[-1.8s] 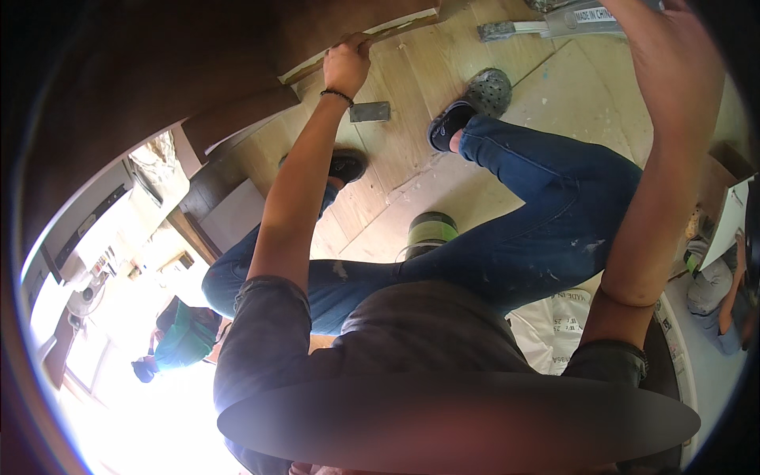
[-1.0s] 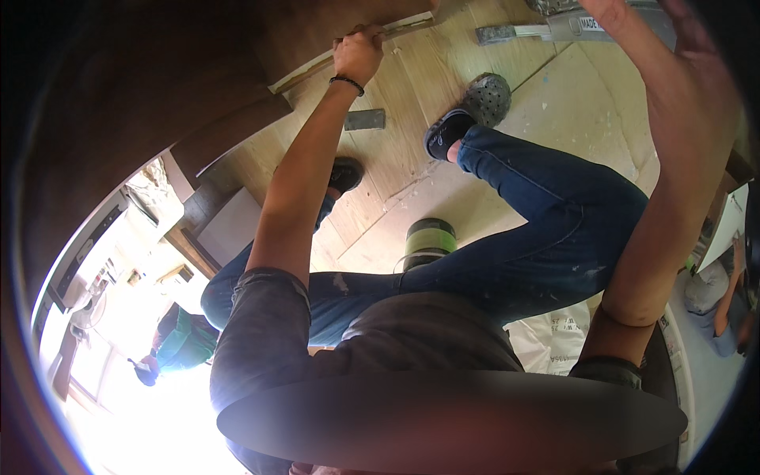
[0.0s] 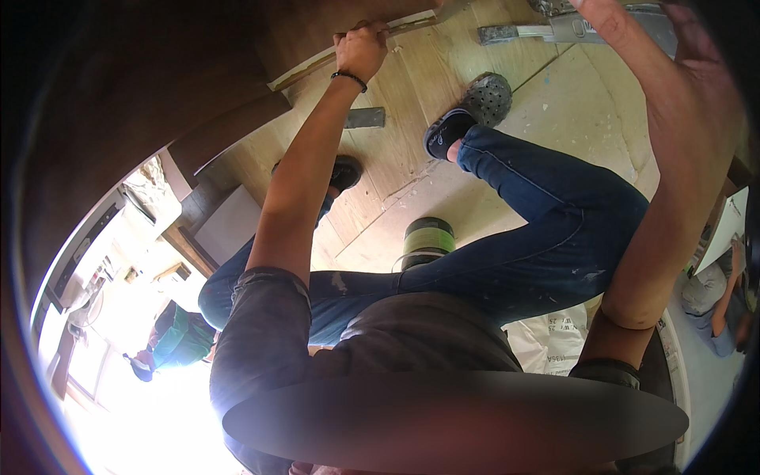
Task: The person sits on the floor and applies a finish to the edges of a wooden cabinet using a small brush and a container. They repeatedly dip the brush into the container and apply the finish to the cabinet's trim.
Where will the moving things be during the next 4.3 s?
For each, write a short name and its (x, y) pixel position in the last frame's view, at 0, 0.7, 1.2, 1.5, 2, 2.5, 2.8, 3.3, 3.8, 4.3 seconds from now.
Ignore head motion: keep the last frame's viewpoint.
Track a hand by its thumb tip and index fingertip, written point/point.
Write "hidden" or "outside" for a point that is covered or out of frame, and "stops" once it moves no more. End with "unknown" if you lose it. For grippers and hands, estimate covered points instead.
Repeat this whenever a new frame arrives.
small thin paintbrush: (379, 30) (380, 29) (371, 32) (360, 36) (347, 45) (383, 28) (387, 26) (371, 31) (353, 41) (295, 41)
left hand: (384, 34)/(385, 29) (385, 33)/(385, 27) (373, 38)/(375, 31) (364, 42)/(364, 35) (342, 49)/(345, 44) (381, 41)/(394, 28) (385, 38)/(398, 27) (369, 43)/(385, 32) (347, 54)/(362, 41) (290, 61)/(289, 43)

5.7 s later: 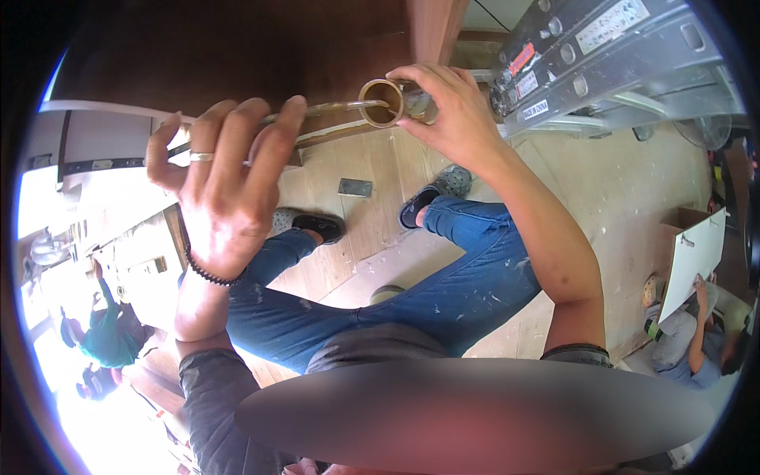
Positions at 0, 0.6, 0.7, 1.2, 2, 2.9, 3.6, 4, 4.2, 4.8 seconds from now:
small thin paintbrush: (279, 116) (302, 122) (310, 120) (306, 109) (291, 132) (313, 141) (358, 161) (353, 163) stops
clear plastic cup of brown finish: (398, 102) (395, 106) (394, 106) (374, 106) (388, 102) (398, 84) (434, 73) (427, 74) stops
left hand: (256, 143)/(294, 102) (318, 139)/(334, 112) (315, 141)/(334, 111) (284, 132)/(321, 93) (278, 138)/(288, 125) (312, 156)/(316, 149) (360, 162)/(358, 163) (356, 164)/(353, 164) stops
right hand: (403, 117)/(395, 77) (405, 120)/(390, 80) (403, 120)/(388, 81) (388, 122)/(377, 86) (392, 121)/(385, 78) (395, 102)/(406, 60) (423, 97)/(437, 55) (417, 99)/(428, 56) stops

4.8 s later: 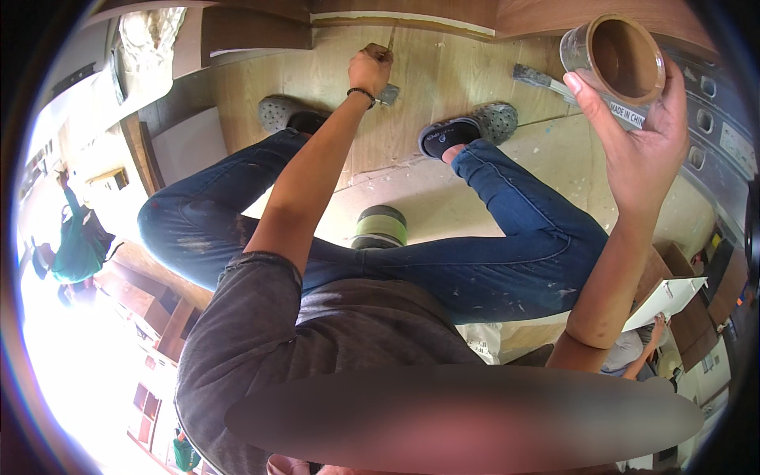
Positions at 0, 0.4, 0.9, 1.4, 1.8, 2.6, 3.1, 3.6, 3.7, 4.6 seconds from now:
small thin paintbrush: (387, 53) (396, 52) (404, 51) (406, 50) (399, 54) (407, 50) (412, 49) (420, 51) (421, 46) (385, 18)
left hand: (389, 55)/(385, 55) (399, 54)/(395, 52) (406, 54)/(401, 53) (409, 55)/(402, 52) (408, 53)/(397, 47) (412, 51)/(404, 45) (418, 49)/(409, 42) (424, 52)/(416, 46) (426, 50)/(418, 44) (393, 19)/(392, 14)

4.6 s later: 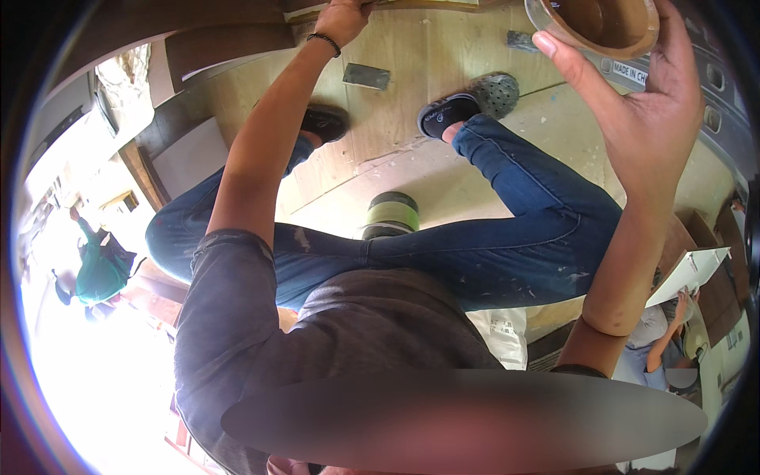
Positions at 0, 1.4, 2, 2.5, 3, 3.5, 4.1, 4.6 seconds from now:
clear plastic cup of brown finish: (593, 20) (582, 10) (583, 15) (613, 25) (606, 21) (597, 16) (592, 13) (591, 12)
left hand: (371, 4)/outside (358, 6)/(347, 2) (340, 10)/(328, 10) (427, 1)/outside (429, 2)/outside (414, 4)/(410, 0) (378, 2)/(373, 3) (346, 4)/(336, 6)
right hand: (544, 33)/outside (533, 32)/outside (536, 31)/outside (560, 41)/outside (558, 35)/outside (547, 32)/outside stops

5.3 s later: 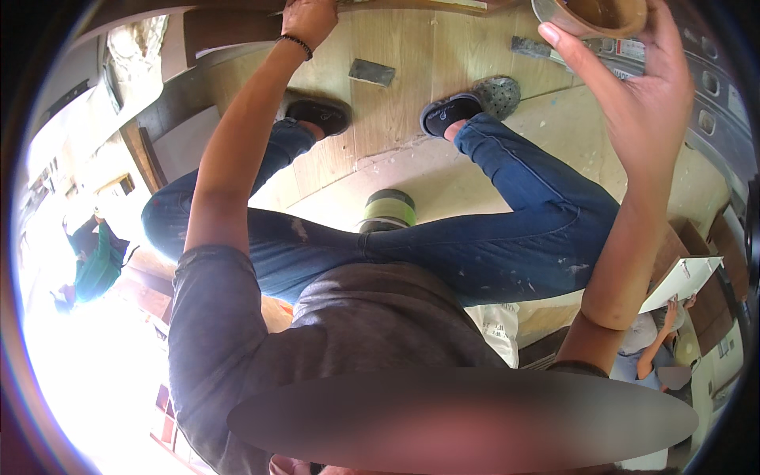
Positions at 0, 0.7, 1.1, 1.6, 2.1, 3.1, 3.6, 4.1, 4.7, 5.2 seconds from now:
small thin paintbrush: hidden (237, 161) (275, 111) (251, 103) (298, 91) (349, 37) (352, 34) (356, 34) (357, 22) (358, 22)
clear plastic cup of brown finish: (590, 13) (484, 20) (456, 29) (453, 18) (449, 17) (599, 19) outside outside outside outside
left hand: (328, 5)/(326, 2) (271, 166)/(259, 124) (323, 125)/(306, 113) (242, 128)/(283, 70) (286, 111)/(284, 84) (348, 34)/(349, 35) (347, 31)/(351, 31) (345, 27)/(352, 27) (346, 17)/(352, 18) (345, 18)/(350, 17)
right hand: (545, 20)/outside (500, 44)/outside (473, 49)/outside (472, 42)/outside (458, 41)/outside unknown

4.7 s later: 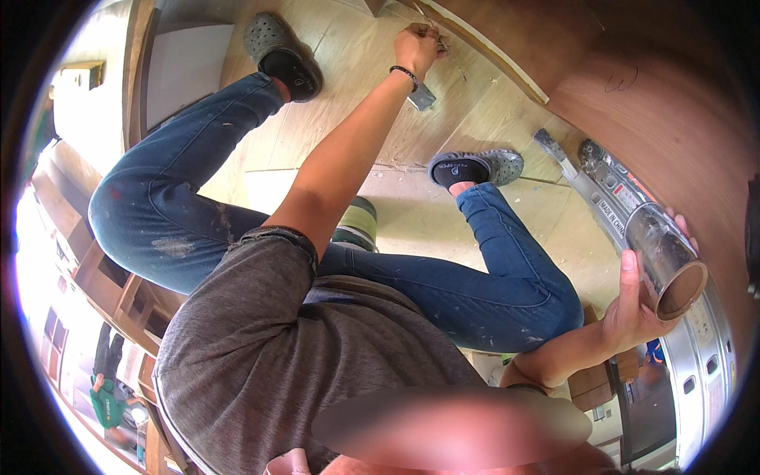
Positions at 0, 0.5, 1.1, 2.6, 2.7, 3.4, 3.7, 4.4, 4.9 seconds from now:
small thin paintbrush: (438, 39) (438, 38) (439, 39) (476, 72) (477, 74) (461, 63) (466, 70) (470, 80) (433, 32)
left hand: (435, 29)/(436, 31) (430, 28)/(433, 29) (430, 29)/(435, 30) (472, 61)/(475, 64) (474, 62)/(476, 66) (468, 56)/(456, 53) (473, 63)/(462, 59) (472, 76)/(468, 70) (434, 34)/(431, 27)

